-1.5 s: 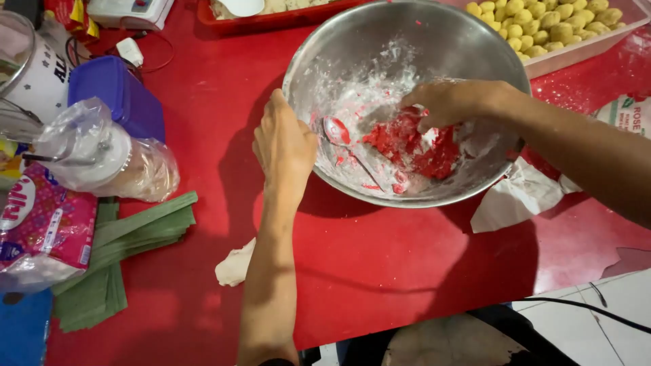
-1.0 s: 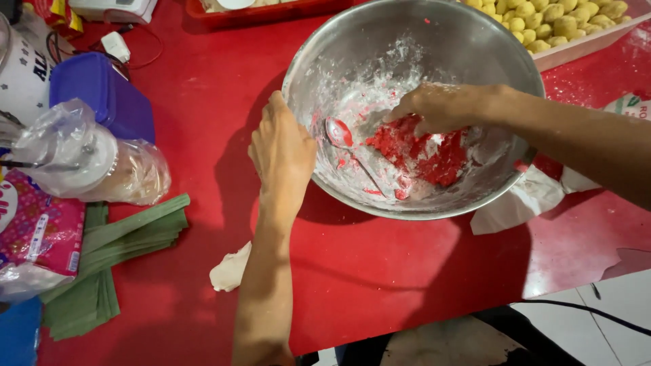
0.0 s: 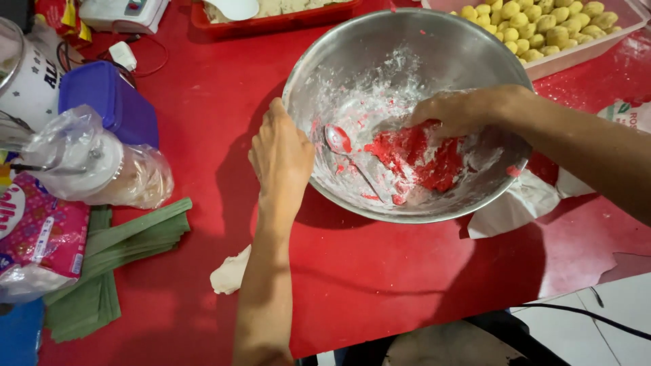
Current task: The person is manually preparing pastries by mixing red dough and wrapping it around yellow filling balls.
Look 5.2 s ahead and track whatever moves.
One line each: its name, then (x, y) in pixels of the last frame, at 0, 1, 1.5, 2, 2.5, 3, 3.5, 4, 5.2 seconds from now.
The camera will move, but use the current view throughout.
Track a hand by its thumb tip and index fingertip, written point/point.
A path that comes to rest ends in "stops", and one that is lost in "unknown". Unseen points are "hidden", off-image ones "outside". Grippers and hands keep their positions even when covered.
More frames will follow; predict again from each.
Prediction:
small piece of red dough: hidden (395, 86) (356, 113) (361, 115) (393, 116) (377, 117) (375, 119) (392, 124) (387, 125)
left hand: (291, 135)/(275, 105) (345, 58)/(373, 52) (337, 64)/(361, 50) (312, 69)/(363, 33) (377, 60)/(410, 55) (371, 57)/(400, 30) (366, 62)/(391, 38) (367, 70)/(404, 49) (362, 62)/(406, 50)
right hand: (434, 140)/(416, 129) (410, 82)/(397, 76) (411, 133)/(354, 110) (384, 127)/(365, 90) (399, 128)/outside outside outside unknown

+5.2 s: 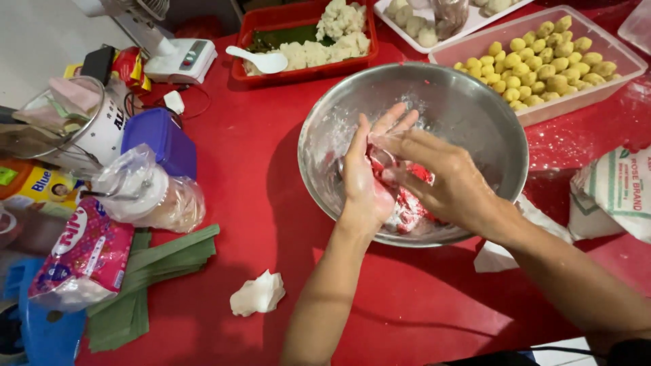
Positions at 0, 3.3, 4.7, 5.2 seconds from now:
small piece of red dough: (377, 166) (346, 160) (354, 161) (352, 158)
left hand: (356, 115)/(396, 104) (327, 110)/(345, 97) (335, 115)/(355, 102) (333, 115)/(352, 100)
right hand: (384, 169)/(373, 141) (559, 109)/(545, 103) outside unknown

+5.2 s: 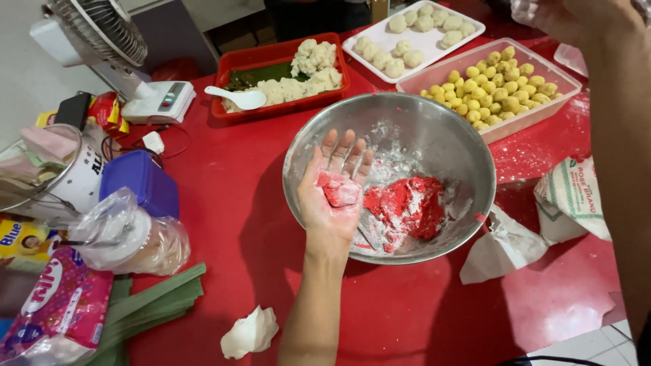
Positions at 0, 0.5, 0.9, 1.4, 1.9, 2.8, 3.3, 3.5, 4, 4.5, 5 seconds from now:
small piece of red dough: (339, 189) (344, 191) (346, 193) (353, 198) (356, 192) (354, 201) (350, 197) stops
left hand: (317, 150)/(334, 134) (321, 150)/(339, 135) (322, 155)/(338, 139) (341, 156)/(351, 139) (338, 155)/(361, 140) (337, 158)/(350, 142) (338, 156)/(345, 140) stops

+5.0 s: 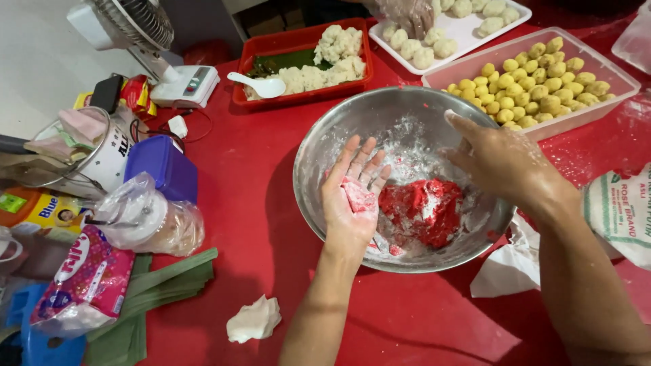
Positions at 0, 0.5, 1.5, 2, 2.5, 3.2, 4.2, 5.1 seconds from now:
left hand: (347, 153)/(357, 139) (348, 152)/(356, 138) (329, 148)/(364, 134) (343, 145)/(372, 132) (341, 150)/(368, 130) (343, 149)/(375, 127) (332, 147)/(362, 125) (297, 148)/(350, 114)
right hand: (445, 157)/(448, 116) (438, 163)/(434, 134) (366, 222)/(346, 202) (369, 213)/(357, 201) (367, 211)/(351, 202) (377, 202)/(364, 195) (362, 235)/(347, 204) (393, 208)/(361, 204)

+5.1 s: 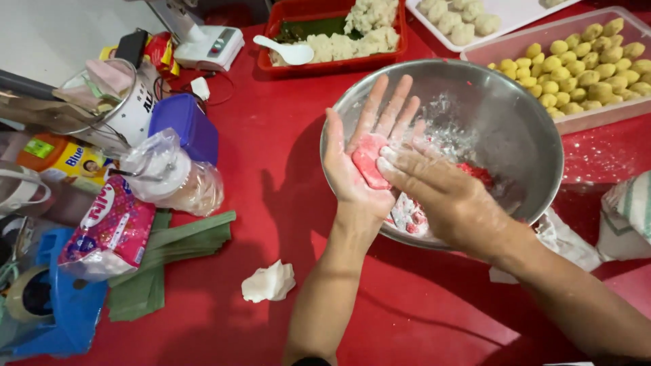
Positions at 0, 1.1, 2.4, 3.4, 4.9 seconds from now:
left hand: (329, 108)/(387, 77) (330, 110)/(391, 78) (324, 100)/(391, 60) (325, 99)/(392, 66) (334, 104)/(375, 79)
right hand: (421, 180)/(390, 172) (446, 182)/(384, 164) (437, 150)/(392, 132) (438, 167)/(370, 162) (584, 49)/(577, 16)

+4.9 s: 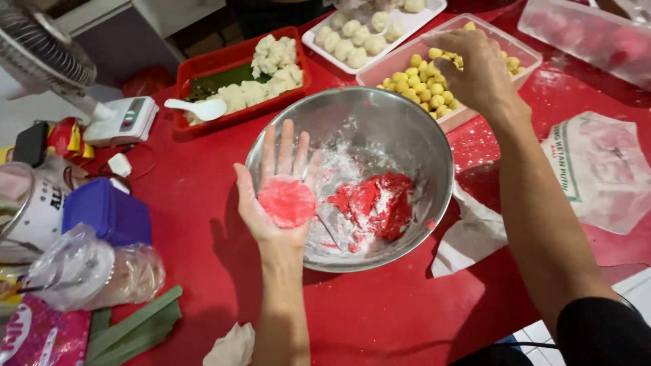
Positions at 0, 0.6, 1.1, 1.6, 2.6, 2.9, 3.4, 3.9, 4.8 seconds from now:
small piece of red dough: (287, 201) (292, 200) (292, 199) (294, 201) (298, 210) (302, 219) (296, 236) (301, 239) (298, 213)
yellow filling ball: hidden hidden hidden (426, 65) (309, 212) (311, 214) hidden hidden (295, 204)
left hand: (235, 162)/(272, 128) (239, 158)/(276, 122) (241, 156)/(278, 122) (245, 156)/(283, 123) (245, 163)/(285, 114) (275, 193)/(264, 120) (269, 251)/(258, 124) (262, 252)/(311, 138) (287, 171)/(268, 118)
right hand: (438, 61)/(423, 37) (423, 87)/(428, 94) (418, 91)/(419, 88) (427, 67)/(428, 57) (323, 218)/(309, 198) (330, 216)/(299, 176) (318, 239)/(304, 225) (326, 251)/(304, 233) (318, 215)/(308, 181)

